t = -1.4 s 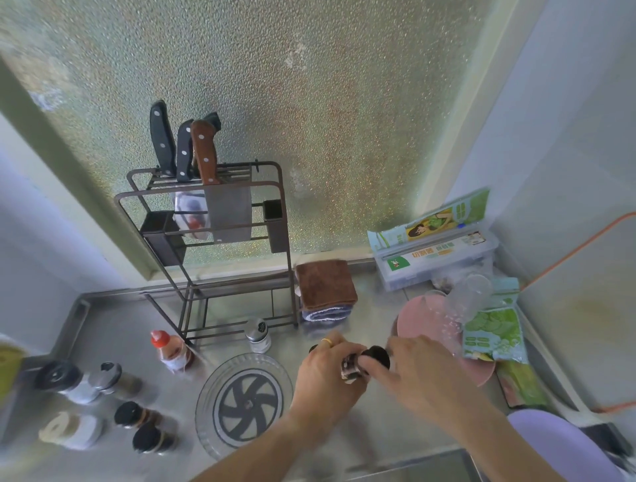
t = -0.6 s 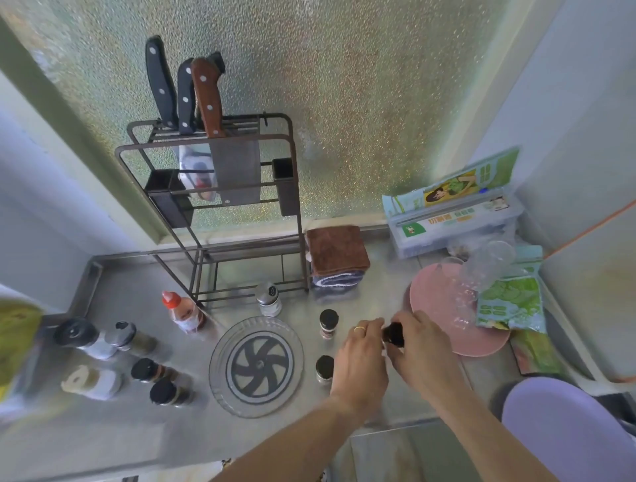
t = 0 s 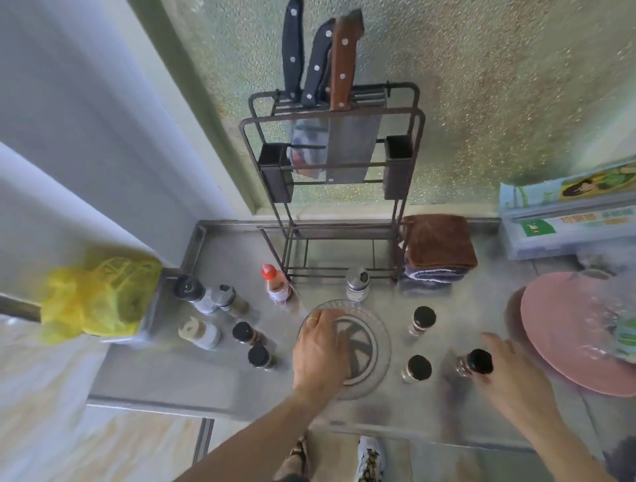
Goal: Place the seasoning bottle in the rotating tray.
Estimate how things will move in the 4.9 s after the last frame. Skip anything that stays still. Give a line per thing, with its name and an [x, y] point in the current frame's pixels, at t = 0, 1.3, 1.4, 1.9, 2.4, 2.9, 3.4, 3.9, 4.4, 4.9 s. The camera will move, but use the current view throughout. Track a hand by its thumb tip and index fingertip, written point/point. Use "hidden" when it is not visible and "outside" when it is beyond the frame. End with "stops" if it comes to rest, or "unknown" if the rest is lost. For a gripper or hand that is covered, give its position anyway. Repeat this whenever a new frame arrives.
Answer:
red-capped sauce bottle: [275, 283] [318, 294] [331, 300] [341, 306] [346, 308] stops
silver-lidded shaker with white contents: [358, 284] [367, 290] [366, 299] [362, 311] [370, 319] stops
white bottle with wide black lid: [195, 294] [195, 294] [195, 294] [195, 294] [195, 294] [193, 290] [199, 283] [304, 304] [318, 319] [319, 311]
silver-lidded shaker with brown contents: [230, 299] [230, 299] [230, 299] [230, 299] [228, 298] [226, 296] [238, 286] [330, 347] [314, 354] [307, 348]
left hand: [341, 335]/[344, 314] [324, 304]/[316, 282] [335, 307]/[329, 290] [338, 316]/[338, 291] [231, 288]/[228, 266] [184, 298]/[173, 269] [191, 291]/[186, 265] [300, 317]/[303, 287] [309, 330]/[321, 301] [221, 305]/[230, 276]
right hand: [485, 392]/[485, 353] [346, 292]/[372, 273] [347, 303]/[369, 282] [348, 321]/[364, 297] [269, 293]/[275, 269] [216, 304]/[222, 277] [220, 296]/[232, 269] [309, 359]/[334, 330] [300, 368]/[319, 341] [292, 366]/[315, 333]

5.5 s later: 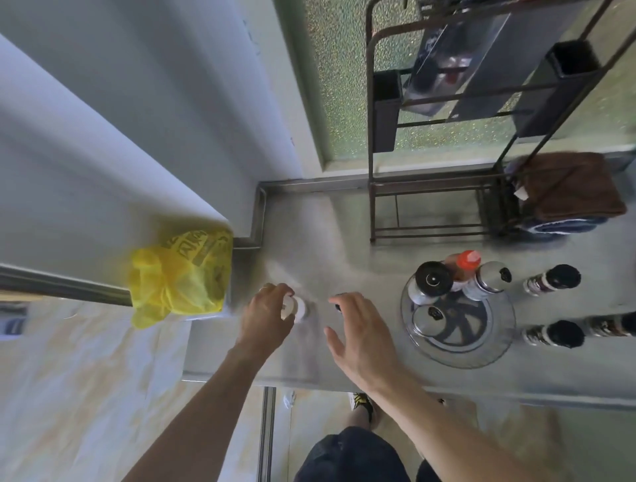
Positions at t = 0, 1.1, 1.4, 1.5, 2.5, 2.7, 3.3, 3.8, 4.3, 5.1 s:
white bottle with cream lid: [292, 307] [459, 344] [455, 344] stops
black-capped spice jar: [614, 325] [614, 325] [614, 325] [614, 325] [614, 325] [614, 325] [614, 325] [614, 325] [602, 322] [515, 339]
black-capped spice jar: [555, 334] [555, 334] [555, 334] [555, 334] [555, 334] [555, 334] [555, 334] [555, 334] [550, 332] [458, 309]
black-capped jar of reddish spice: [346, 305] [346, 305] [346, 305] [346, 305] [383, 303] [462, 303] [469, 338] [455, 353] [445, 350] [445, 350]
black-capped spice jar: [370, 330] [370, 330] [370, 330] [370, 330] [445, 339] [525, 352] [491, 337] [472, 347] [470, 347] [467, 348]
left hand: [288, 318]/[289, 298] [437, 369]/[430, 357] [427, 367]/[427, 349] [399, 375]/[408, 362] [396, 320]/[397, 293] [486, 322]/[484, 291] [495, 353]/[488, 337] [483, 377]/[482, 344] [590, 359]/[595, 333] [503, 324]/[511, 301]
right hand: [326, 329]/[332, 302] [441, 362]/[459, 335] [441, 365]/[462, 326] [455, 365]/[484, 326] [435, 355]/[457, 326] [513, 371]/[540, 344] [500, 358]/[511, 334] [486, 372]/[496, 335] outside [569, 365]/[589, 339]

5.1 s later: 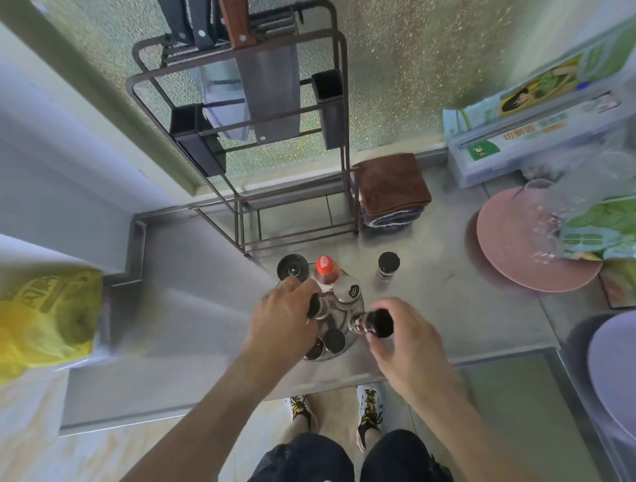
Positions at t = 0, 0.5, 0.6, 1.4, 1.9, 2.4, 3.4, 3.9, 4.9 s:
clear round rotating tray: [324, 313] [324, 313] [324, 313] [324, 313] [324, 313] [324, 313] [295, 314] [187, 289] [176, 258]
black-capped spice jar: [373, 323] [350, 321] [352, 320] [359, 322] stops
black-capped spice jar: [388, 265] [388, 265] [388, 265] [389, 265] [332, 309] [330, 315] stops
left hand: [311, 316]/[317, 294] [305, 307]/[313, 293] [306, 307]/[314, 293] [301, 309]/[303, 293] [295, 314]/[295, 304] [266, 292]/[267, 285] [247, 319]/[252, 309] [138, 300]/[145, 294] [139, 268]/[139, 261]
right hand: [364, 341]/[372, 315] [351, 342]/[344, 312] [354, 343]/[345, 311] [375, 283]/[380, 260] [313, 319]/[316, 296] [333, 294]/[340, 287] [326, 332]/[331, 324] [225, 292]/[224, 288] [213, 257]/[211, 261]

